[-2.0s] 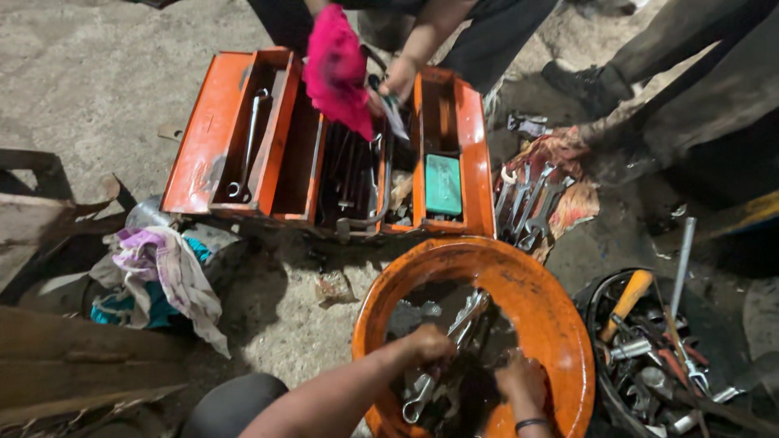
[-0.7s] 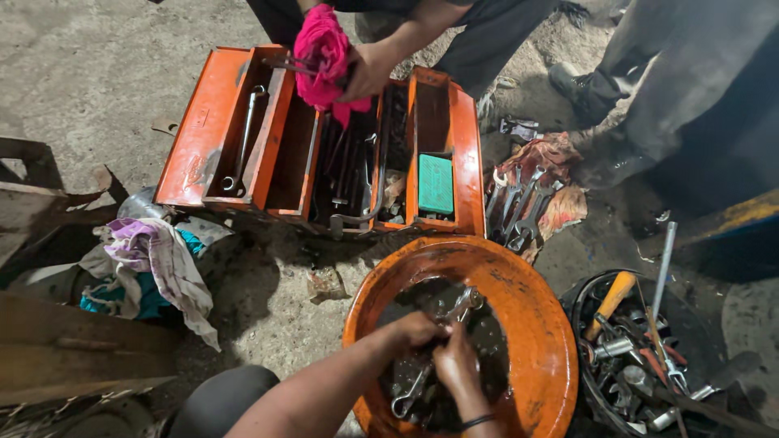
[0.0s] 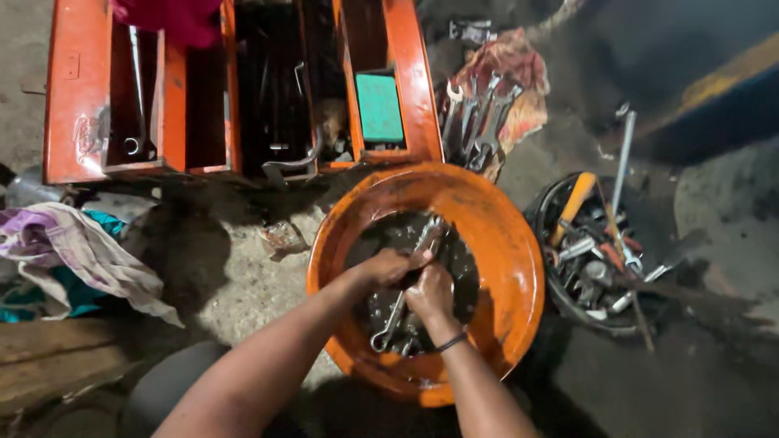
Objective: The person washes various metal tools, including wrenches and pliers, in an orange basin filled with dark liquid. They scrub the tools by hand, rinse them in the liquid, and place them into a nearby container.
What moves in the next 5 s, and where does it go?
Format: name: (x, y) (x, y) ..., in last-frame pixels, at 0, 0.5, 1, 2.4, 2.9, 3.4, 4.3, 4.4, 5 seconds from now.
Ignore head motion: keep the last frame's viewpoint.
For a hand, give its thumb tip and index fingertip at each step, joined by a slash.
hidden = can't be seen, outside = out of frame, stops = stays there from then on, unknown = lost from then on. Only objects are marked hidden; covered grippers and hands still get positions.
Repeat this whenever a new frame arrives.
long offset ring spanner: (404, 292) (404, 292) (404, 292) (404, 292) (408, 292) (424, 283) (400, 294) (400, 293) (407, 310)
dark scrubbing rag: hidden hidden hidden hidden hidden (473, 310) (444, 255) (432, 242) (441, 263)
small steel wrench: (422, 247) (423, 264) (442, 273) (499, 146) hidden hidden hidden hidden hidden
left hand: (425, 255)/(417, 272) (405, 268)/(406, 268) (443, 284)/(438, 289) (415, 299)/(389, 259) (414, 291)/(406, 278) (435, 289)/(430, 286) (393, 221)/(412, 232) (403, 226)/(419, 235) (434, 240)/(446, 248)
right hand: (401, 273)/(411, 266) (423, 291)/(426, 277) (450, 266)/(439, 283) (511, 141)/(506, 142) (427, 323)/(437, 300) (456, 331)/(463, 315) (438, 260)/(451, 248) (421, 252)/(437, 247) (441, 291)/(439, 271)

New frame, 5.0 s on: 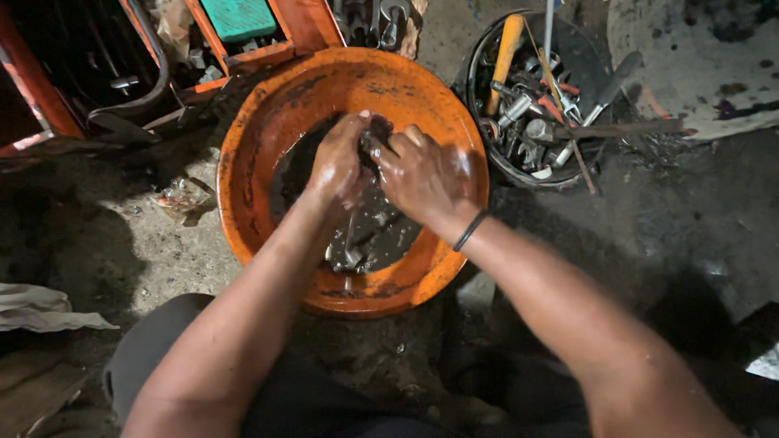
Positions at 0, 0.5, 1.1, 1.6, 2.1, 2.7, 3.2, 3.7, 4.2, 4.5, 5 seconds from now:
long offset ring spanner: (357, 201) (349, 199) (357, 194) (362, 199) (357, 198) (353, 196) stops
dark scrubbing rag: (376, 140) (383, 155) (364, 135) (364, 166) (364, 146) (390, 146) (374, 150) (351, 141) (356, 164) (419, 181) (421, 183)
left hand: (359, 115)/(376, 120) (332, 108)/(357, 116) (342, 113)/(365, 113) (353, 115)/(372, 118) (356, 114)/(372, 110) (369, 132)/(383, 115) (365, 102)/(363, 126) (303, 92)/(346, 129) (303, 101)/(351, 116) (316, 112)/(342, 128) (324, 119)/(327, 131)
right hand: (385, 170)/(377, 149) (391, 158)/(386, 153) (381, 169)/(360, 141) (357, 146)/(354, 135) (375, 147)/(362, 131) (401, 128)/(389, 120) (368, 162)/(362, 141) (354, 164)/(356, 153) (360, 148)/(349, 143) (400, 155)/(406, 164) (417, 202)/(425, 185)

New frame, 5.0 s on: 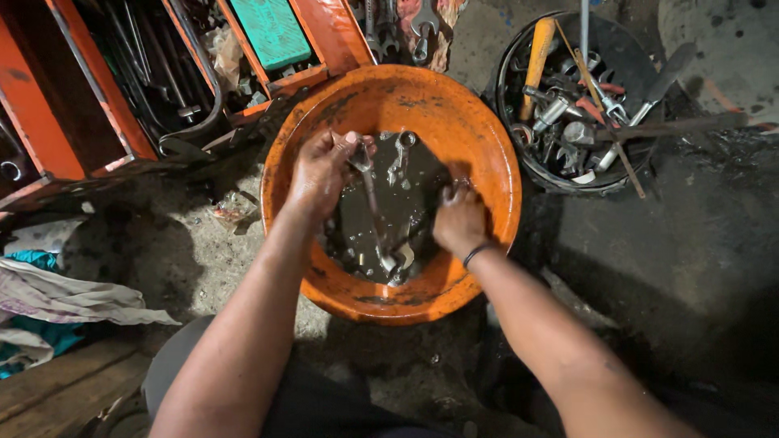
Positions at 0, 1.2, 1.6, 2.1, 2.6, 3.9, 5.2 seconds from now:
long offset ring spanner: (374, 207) (371, 208) (361, 202) (368, 209) (377, 209) (355, 209) (353, 180)
dark scrubbing rag: (448, 195) (395, 150) (376, 209) (372, 172) (377, 165) (375, 254) (433, 196)
left hand: (350, 135)/(353, 146) (380, 136)/(390, 128) (363, 135)/(369, 130) (351, 128)/(376, 121) (352, 134)/(375, 129) (331, 128)/(349, 143) (366, 153)/(368, 166)
right hand: (443, 214)/(452, 197) (381, 152)/(387, 130) (381, 203)/(385, 174) (377, 186)/(373, 157) (372, 182)/(387, 150) (359, 251)/(368, 239) (419, 198)/(434, 181)

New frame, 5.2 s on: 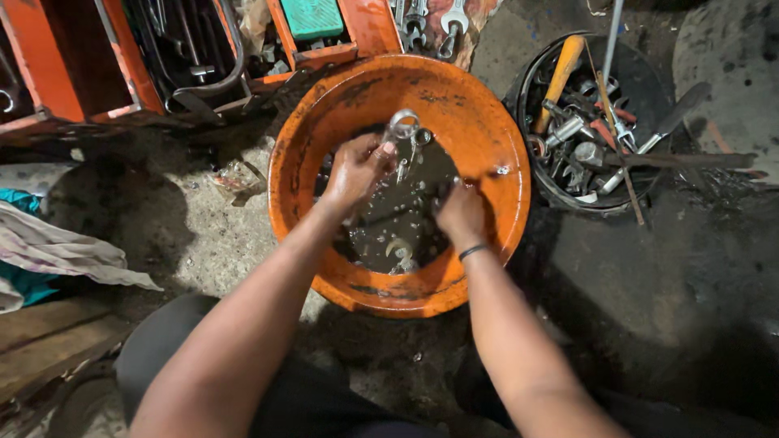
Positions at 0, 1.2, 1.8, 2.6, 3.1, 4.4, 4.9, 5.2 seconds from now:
long offset ring spanner: (375, 170) (376, 173) (364, 180) (357, 180) (369, 184) stops
dark scrubbing rag: (446, 197) (408, 148) (397, 158) (413, 235) (418, 239) (411, 157) hidden hidden
left hand: (392, 145)/(391, 158) (394, 114)/(417, 127) (382, 112)/(402, 143) (378, 103)/(384, 134) (399, 137)/(390, 135) (396, 121)/(395, 113) (411, 125)/(402, 153) (404, 127)/(389, 162)
right hand: (431, 197)/(449, 182) (409, 168)/(402, 123) (396, 169)/(386, 142) (430, 232)/(430, 220) (421, 224)/(413, 222) (416, 150)/(418, 129) (354, 222)/(356, 206) (362, 207)/(372, 168)

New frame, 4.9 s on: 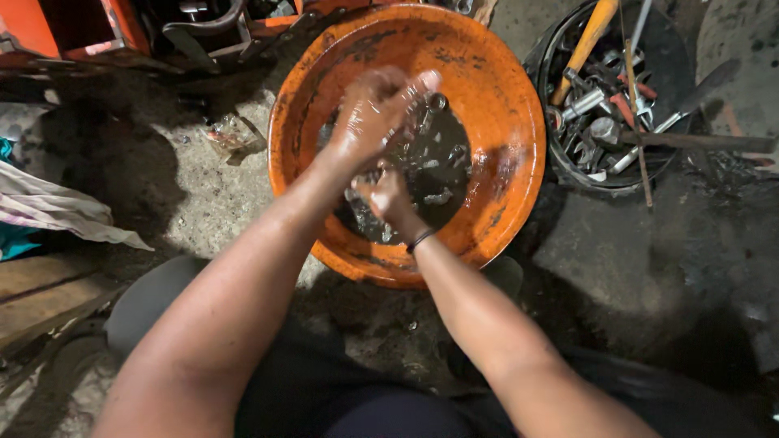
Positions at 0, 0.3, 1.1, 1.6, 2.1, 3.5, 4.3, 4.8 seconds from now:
long offset ring spanner: (377, 144) (375, 138) (451, 80) outside outside hidden hidden hidden
dark scrubbing rag: hidden hidden (386, 181) (389, 169) (386, 167) hidden (386, 183) (402, 187)
large combination wrench: hidden hidden (415, 163) (415, 163) (415, 163) (415, 151) (429, 126) (388, 141)
left hand: (427, 77)/(413, 109) (420, 78)/(398, 118) (414, 80)/(392, 61) (402, 196)/(387, 143) (401, 196)/(385, 150) (407, 162)/(400, 151) (422, 77)/(424, 85) (342, 118)/(357, 129)
right hand: (352, 185)/(355, 167) (362, 169)/(374, 128) (432, 128)/(434, 138) outside outside (405, 157)/(416, 166) (380, 182)/(386, 152) (393, 195)/(393, 182)

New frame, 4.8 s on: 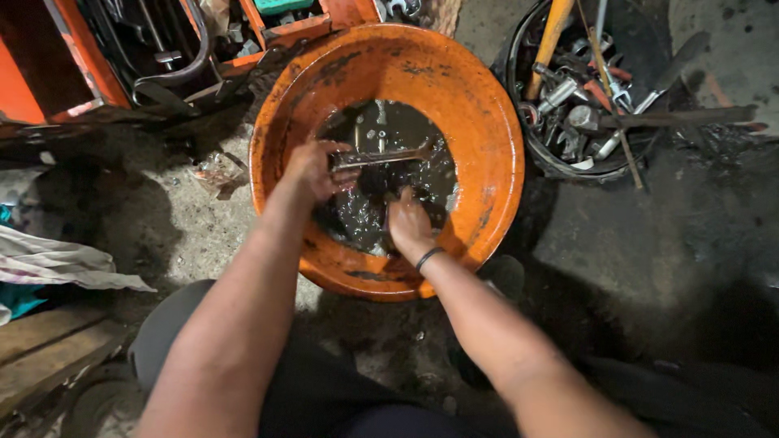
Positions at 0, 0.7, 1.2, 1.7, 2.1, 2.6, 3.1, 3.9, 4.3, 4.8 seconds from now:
dark scrubbing rag: (399, 201) (425, 157) (434, 152) (426, 152) (418, 151) (424, 153) (415, 146) (394, 159) (409, 184) (390, 219)
large combination wrench: (380, 158) (380, 170) (385, 172) (379, 173) (373, 166) (377, 168) (375, 173) (362, 173) (373, 170) (377, 172)
left hand: (332, 142)/(348, 150) (335, 153)/(354, 165) (341, 160)/(353, 168) (330, 160)/(348, 169) (334, 162)/(344, 163) (333, 164)/(346, 172) (333, 166)/(348, 178) (330, 163)/(344, 177) (324, 163)/(337, 180) (329, 162)/(341, 183)
right hand: (392, 209)/(391, 196) (410, 161)/(412, 152) (423, 156)/(424, 151) (418, 149)/(419, 145) (412, 164)/(408, 152) (409, 159)/(404, 147) (408, 153)/(401, 146) (398, 163)/(390, 156) (414, 194)/(421, 172) (395, 222)/(388, 207)

